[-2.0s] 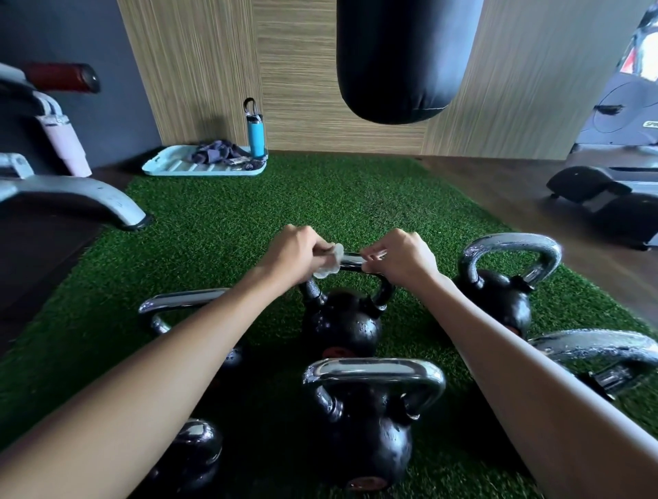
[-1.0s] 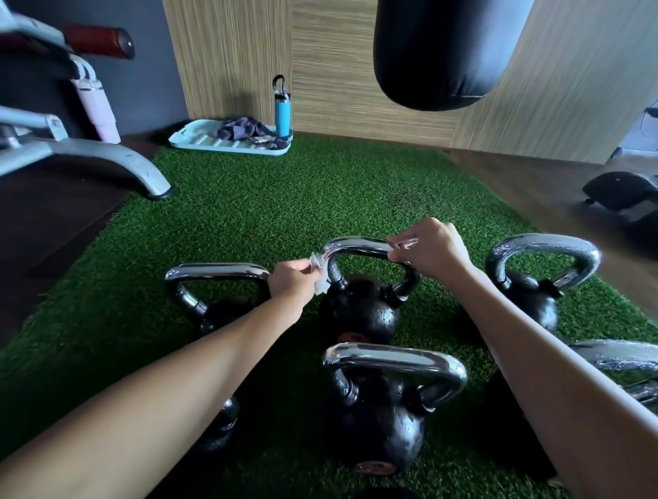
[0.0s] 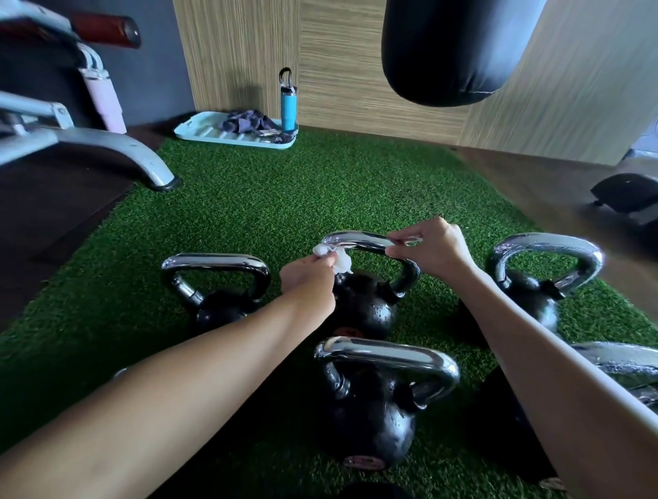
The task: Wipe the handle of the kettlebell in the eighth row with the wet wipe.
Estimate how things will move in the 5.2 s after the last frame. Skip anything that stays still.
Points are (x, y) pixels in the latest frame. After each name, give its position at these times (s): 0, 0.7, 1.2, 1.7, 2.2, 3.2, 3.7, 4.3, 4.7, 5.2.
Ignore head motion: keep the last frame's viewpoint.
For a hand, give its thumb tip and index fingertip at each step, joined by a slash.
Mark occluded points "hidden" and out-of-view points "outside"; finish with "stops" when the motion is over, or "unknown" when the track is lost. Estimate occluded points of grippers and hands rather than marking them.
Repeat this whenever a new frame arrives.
white wet wipe: (335, 258) (348, 251) (357, 241) (373, 257) (396, 294) (375, 253) (425, 263) (460, 267) (453, 273) (442, 274)
black kettlebell with chrome handle: (365, 287) (369, 288) (373, 289) (375, 288) (379, 289) (382, 290) (384, 288) (396, 293) (397, 295) (386, 294)
left hand: (314, 247)/(314, 252) (354, 243)/(336, 245) (365, 237)/(348, 226) (381, 252)/(366, 246) (402, 299)/(391, 286) (380, 251)/(364, 241) (404, 260)/(372, 236) (429, 274)/(386, 243) (422, 271)/(392, 255) (398, 284)/(372, 232)
right hand: (387, 250)/(391, 233) (399, 253)/(400, 244) (392, 273)/(409, 286) (393, 274)/(413, 287) (409, 284)/(403, 267) (392, 270)/(393, 233) (425, 267)/(433, 243) (459, 270)/(471, 251) (454, 274)/(464, 258) (444, 277)/(452, 261)

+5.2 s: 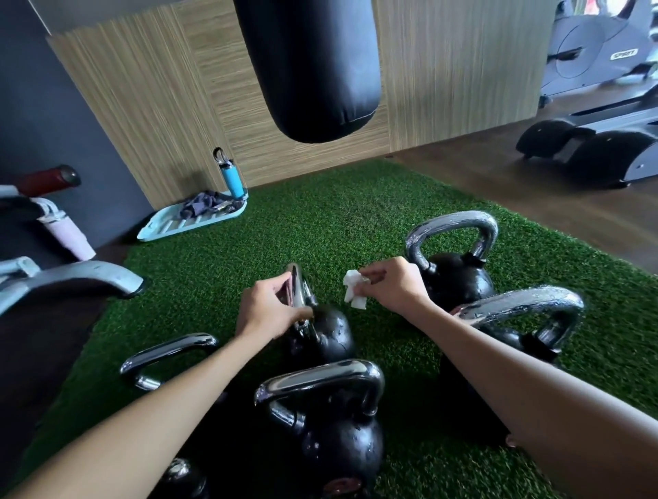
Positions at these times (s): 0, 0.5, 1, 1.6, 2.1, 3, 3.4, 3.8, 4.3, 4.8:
white wet wipe: (355, 287) (349, 288) (326, 282) (304, 278) (292, 281) (311, 335) (316, 297) (301, 296) (305, 292) (306, 286)
left hand: (318, 311)/(287, 274) (314, 306)/(290, 283) (302, 315)/(282, 289) (294, 318)/(277, 290) (287, 319)/(273, 289) (303, 317)/(289, 287) (295, 321)/(283, 289) (290, 320)/(279, 291) (289, 321)/(279, 290) (293, 321)/(284, 292)
right hand: (356, 290)/(361, 272) (347, 290)/(355, 272) (325, 284)/(336, 270) (303, 274)/(311, 268) (290, 281)/(300, 269) (306, 338)/(310, 328) (314, 297)/(321, 291) (298, 295)/(304, 291) (304, 293)/(309, 293) (306, 286)/(313, 280)

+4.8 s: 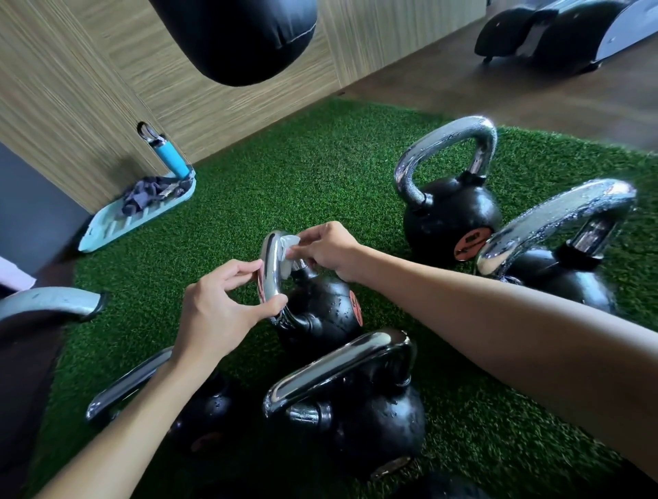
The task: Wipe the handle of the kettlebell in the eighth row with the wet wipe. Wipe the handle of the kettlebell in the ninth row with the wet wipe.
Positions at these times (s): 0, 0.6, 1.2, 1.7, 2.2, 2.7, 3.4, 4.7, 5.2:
white wet wipe: (289, 256) (290, 294) (297, 303) (306, 247) (297, 253) (307, 263) (332, 263) outside outside
black kettlebell with chrome handle: (311, 298) (314, 305) (314, 304) (314, 298) (308, 297) (294, 304) (281, 316) (305, 308) (305, 308)
left hand: (286, 303)/(265, 271) (292, 300)/(264, 265) (299, 299)/(271, 268) (293, 291)/(263, 260) (284, 292)/(274, 290) (251, 299)/(230, 270) (242, 286)/(222, 263) outside outside
right hand: (289, 257)/(295, 246) (293, 304)/(288, 301) (297, 309)/(287, 305) (323, 244)/(311, 217) (297, 239)/(262, 235) (308, 249)/(289, 226) (340, 255)/(318, 231) outside outside

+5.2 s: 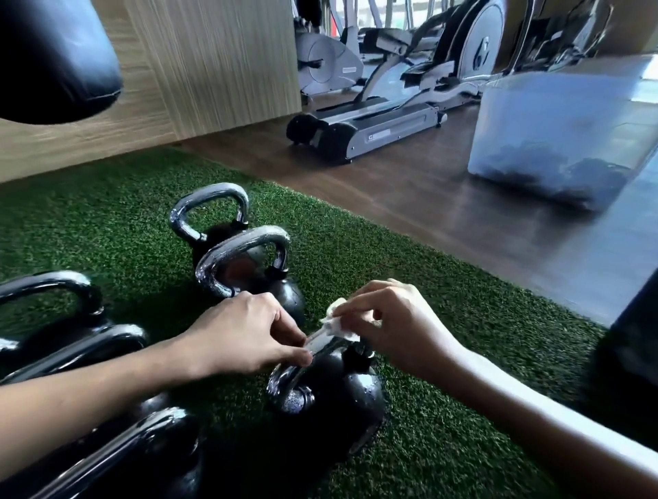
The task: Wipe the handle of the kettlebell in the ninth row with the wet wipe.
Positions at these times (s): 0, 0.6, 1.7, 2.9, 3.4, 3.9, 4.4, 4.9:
white wet wipe: (339, 320) (357, 309) (351, 321) (293, 356) (327, 323) (291, 346) (300, 371) (301, 329)
black kettlebell with chrome handle: (329, 391) (338, 383) (328, 393) (329, 394) (339, 378) (342, 371) (342, 372) (334, 360)
left hand: (322, 360)/(308, 341) (357, 350)/(335, 328) (300, 385)/(289, 358) (309, 347)/(302, 326) (332, 315)/(333, 297) (302, 343)/(289, 320) (305, 366)/(291, 353) (299, 324)/(289, 320)
right hand: (335, 321)/(331, 313) (362, 317)/(363, 292) (354, 330)/(354, 321) (334, 352)/(316, 318) (360, 322)/(346, 291) (362, 313)/(351, 282) (359, 308)/(350, 279) (351, 315)/(369, 306)

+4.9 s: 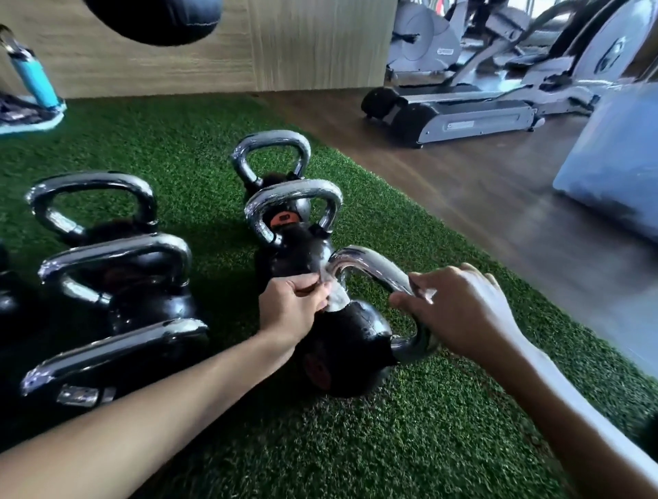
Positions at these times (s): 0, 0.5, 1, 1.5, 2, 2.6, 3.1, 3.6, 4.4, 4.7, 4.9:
white wet wipe: (332, 289) (303, 296) (304, 282) (340, 283) (349, 299) (366, 361) (359, 351) (390, 299) (368, 348) (385, 309) (354, 276)
black kettlebell with chrome handle: (358, 327) (329, 330) (332, 330) (335, 331) (346, 327) (337, 327) (342, 326) (342, 326) (363, 333) (372, 334) (379, 329)
left hand: (331, 283)/(322, 277) (300, 291)/(288, 282) (315, 265)/(302, 264) (353, 285)/(335, 276) (358, 294)/(341, 281) (375, 354)/(370, 342) (352, 336)/(339, 325) (369, 293)/(361, 287) (358, 294)/(336, 270) (375, 274)/(347, 252) (376, 275)/(349, 255)
right hand: (389, 286)/(409, 284) (340, 290)/(379, 294) (349, 300)/(348, 274) (369, 295)/(354, 277) (387, 295)/(374, 275) (385, 295)/(375, 276) (385, 338)/(374, 267) (401, 295)/(398, 271) (373, 356)/(371, 340) (387, 304)/(387, 295) (361, 283)/(353, 277)

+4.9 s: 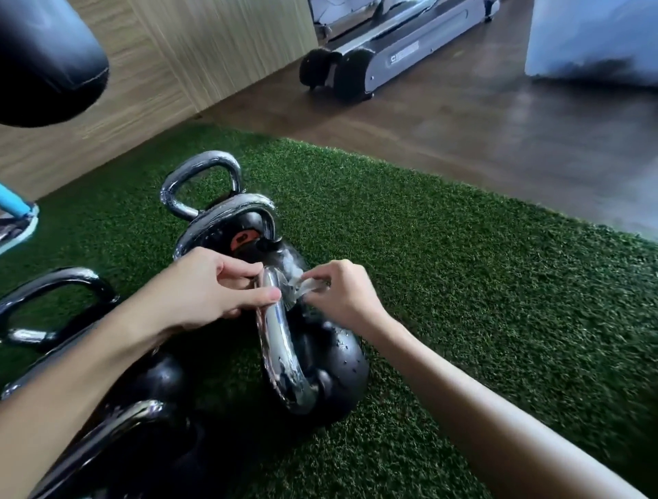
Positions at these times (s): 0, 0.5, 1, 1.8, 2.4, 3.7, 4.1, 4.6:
white wet wipe: (301, 285) (297, 285) (291, 281) (290, 304) (326, 382) (221, 319) (216, 347) (216, 394)
black kettlebell with chrome handle: (314, 350) (311, 345) (310, 343) (311, 354) (305, 352) (237, 384) stops
left hand: (285, 295)/(272, 273) (276, 299)/(276, 271) (266, 328)/(277, 270) (276, 324)/(272, 271) (303, 319)/(268, 267) (169, 391)/(188, 300) (171, 388)/(190, 299) (163, 390)/(188, 298)
right hand: (310, 289)/(301, 286) (301, 289)/(302, 280) (292, 272)/(288, 266) (290, 305)/(290, 294) (322, 380)/(320, 365) (220, 309)/(226, 304) (215, 352)/(215, 334) (213, 395)/(208, 389)

